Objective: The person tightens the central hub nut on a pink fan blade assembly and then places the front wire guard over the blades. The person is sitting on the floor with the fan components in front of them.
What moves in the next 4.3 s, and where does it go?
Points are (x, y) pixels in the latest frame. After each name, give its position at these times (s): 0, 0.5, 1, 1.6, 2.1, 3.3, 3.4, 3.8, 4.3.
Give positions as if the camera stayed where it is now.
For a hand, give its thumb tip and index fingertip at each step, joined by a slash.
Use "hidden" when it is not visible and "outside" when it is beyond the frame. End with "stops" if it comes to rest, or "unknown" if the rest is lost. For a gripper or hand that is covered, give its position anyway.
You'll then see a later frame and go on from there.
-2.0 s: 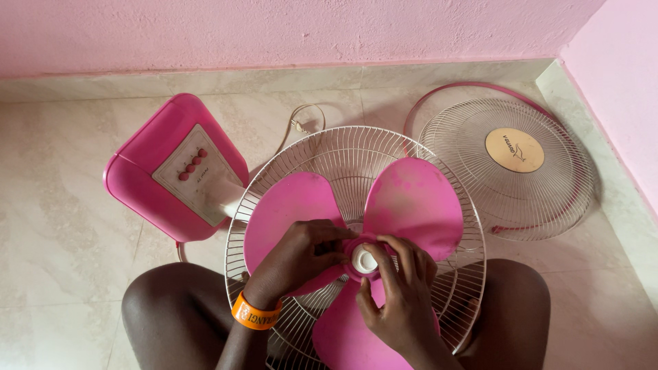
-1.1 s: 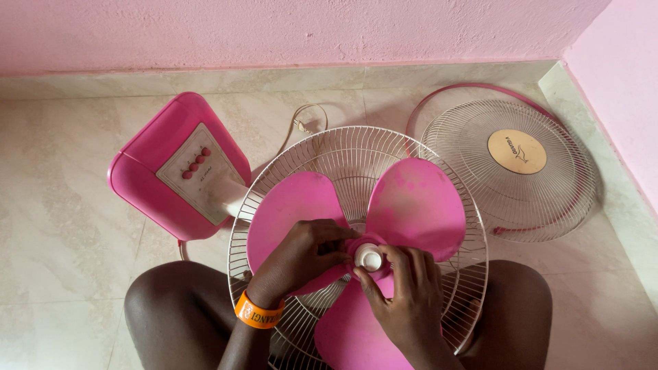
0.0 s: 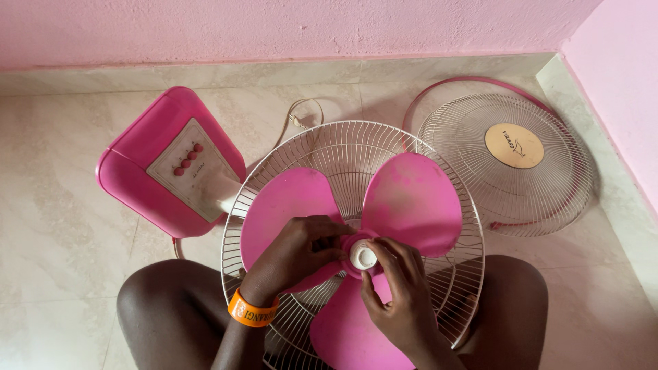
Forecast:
right hand: (363, 274)/(373, 240) (357, 272)/(380, 250) (367, 273)/(373, 242) (355, 272)/(383, 250) (368, 277)/(373, 242) (362, 272)/(375, 243) (362, 271)/(375, 243) (369, 271)/(367, 240) (411, 247)/(415, 225)

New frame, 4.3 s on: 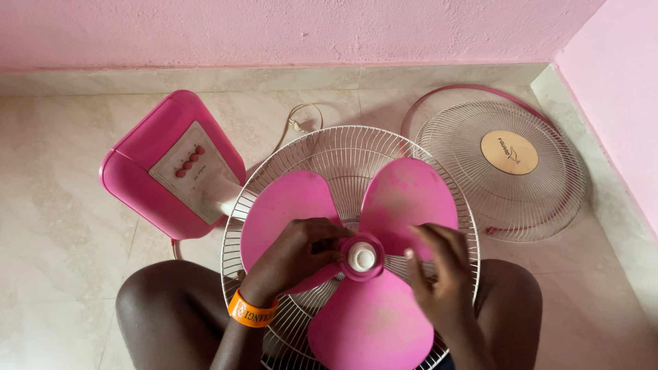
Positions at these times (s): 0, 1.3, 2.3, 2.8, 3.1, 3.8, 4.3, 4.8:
front wire guard with gold badge: (508, 157) (508, 157) (494, 142) (500, 146) (500, 147) (502, 146) (506, 142) (510, 139)
pink three-blade fan rotor: (361, 257) (395, 162) stops
left hand: (342, 262)/(353, 234) (448, 150)/(445, 145) (444, 128)/(437, 121) (445, 132)/(431, 123) (441, 132)/(424, 123) (440, 123)/(415, 123) (446, 122)/(418, 115) (447, 120)/(418, 107)
right hand: (409, 249)/(412, 228) (512, 225)/(515, 214) (525, 208)/(534, 210) (529, 213)/(548, 226) (529, 208)/(553, 227) (521, 207)/(553, 224) (520, 206)/(559, 213) (519, 206)/(559, 205)

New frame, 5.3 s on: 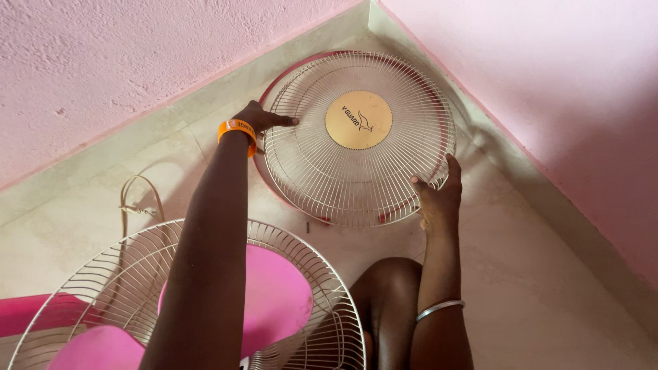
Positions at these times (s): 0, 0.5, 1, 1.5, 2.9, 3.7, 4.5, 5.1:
front wire guard with gold badge: (359, 124) (361, 117) (358, 109) (356, 104) (357, 97) (350, 101) (348, 102) (343, 100)
left hand: (296, 121)/(265, 113) (291, 117)/(262, 120) (285, 112)/(253, 111) (277, 111)/(246, 111) (270, 104)/(232, 103) (262, 111)/(223, 116) (264, 112)/(237, 118) (251, 113)/(210, 129)
right hand: (412, 179)/(447, 156) (418, 171)/(451, 148) (418, 164)/(451, 143) (424, 164)/(457, 142) (435, 158)/(461, 136) (432, 158)/(456, 135) (429, 158)/(450, 133) (438, 153)/(465, 131)

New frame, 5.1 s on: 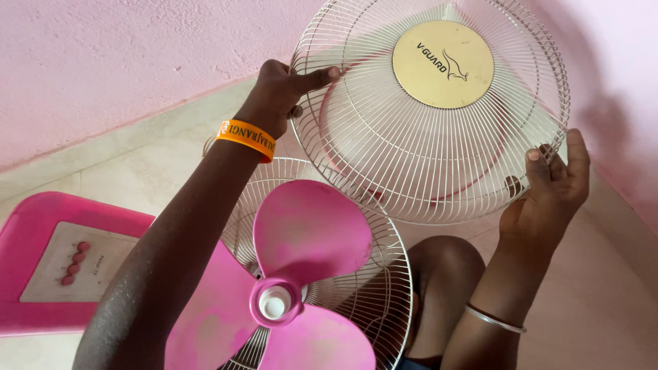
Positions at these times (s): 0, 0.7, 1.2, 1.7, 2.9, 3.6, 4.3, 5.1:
front wire guard with gold badge: (441, 71) (401, 87) (364, 109) (325, 138) (287, 186) (284, 187) (310, 161) (314, 140)
pink three-blade fan rotor: (276, 301) (276, 301) (276, 301) (276, 301) (276, 301) (276, 301) (276, 301) (303, 269)
left hand: (335, 74)/(292, 84) (289, 110)/(247, 131) (249, 150)/(201, 174) (207, 202)/(168, 220) (177, 300)/(138, 302) (125, 342)/(125, 312) (141, 360)/(127, 342) outside
right hand: (532, 150)/(569, 131) (512, 153)/(535, 127) (485, 166)/(511, 137) (459, 177)/(474, 146) (436, 170)/(420, 156) (425, 160)/(413, 152) (430, 160)/(420, 161) (436, 159)/(420, 154)

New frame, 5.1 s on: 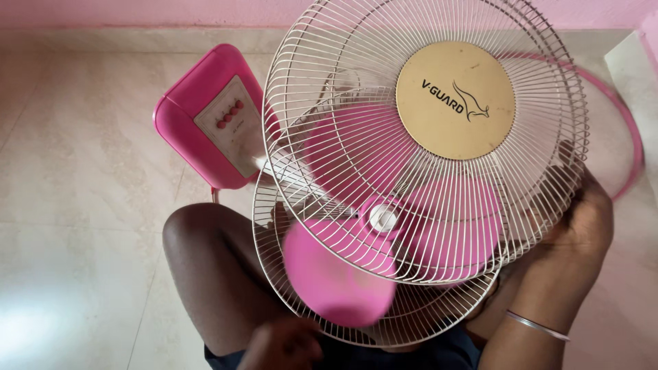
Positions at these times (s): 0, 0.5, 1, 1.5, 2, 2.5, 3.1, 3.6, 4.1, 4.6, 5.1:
front wire guard with gold badge: (451, 105) (454, 109) (465, 105) (462, 107) (471, 101) (479, 99) (476, 102) (482, 99) (469, 109) (464, 101) (464, 105)
pink three-blade fan rotor: (381, 219) (384, 222) (384, 222) (382, 228) (383, 228) (381, 224) (379, 227) (379, 229) (375, 234) (377, 228) (378, 230)
left hand: (315, 341)/(321, 328) (279, 281)/(275, 270) (313, 213)/(318, 180) (300, 140)/(298, 135) (268, 333)/(274, 323) (280, 271)/(283, 241) (333, 217)/(342, 173) (326, 208)/(332, 165) (332, 196)/(343, 168) (334, 190)/(343, 169) (306, 179)/(293, 178)
right hand: (577, 163)/(560, 153) (578, 171)/(563, 153) (583, 176)/(567, 158) (578, 173)/(567, 159) (591, 170)/(573, 156) (594, 180)/(581, 162) (592, 181)/(581, 160) (594, 187)/(579, 165) (586, 187)/(573, 167) (590, 183)/(579, 165) (586, 181)/(576, 163)

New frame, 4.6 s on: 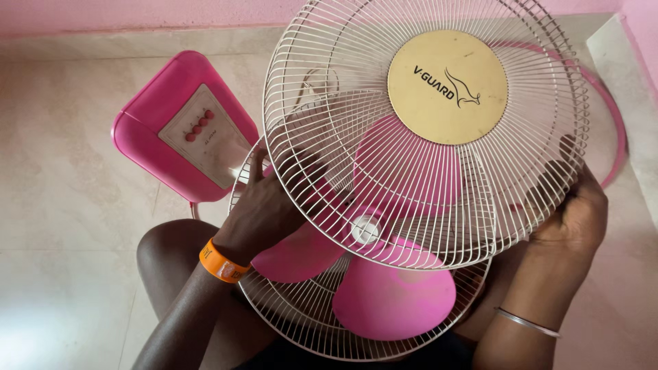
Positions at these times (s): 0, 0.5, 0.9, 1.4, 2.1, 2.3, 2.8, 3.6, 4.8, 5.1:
front wire guard with gold badge: (444, 92) (444, 96) (448, 95) (450, 93) (456, 92) (458, 93) (456, 95) (453, 93) (457, 91) (453, 95)
left hand: (316, 196)/(323, 174) (287, 187)/(273, 188) (283, 170)/(286, 156) (251, 139)/(267, 142) (274, 166)/(276, 127) (300, 186)/(294, 149) (247, 164)/(255, 177) (277, 167)/(276, 152) (269, 211)/(267, 168) (268, 189)/(268, 155)
right hand: (574, 167)/(563, 149) (570, 165)/(560, 148) (573, 160)/(564, 146) (574, 159)/(566, 148) (578, 172)/(566, 150) (577, 174)/(567, 152) (581, 163)/(576, 152) stops

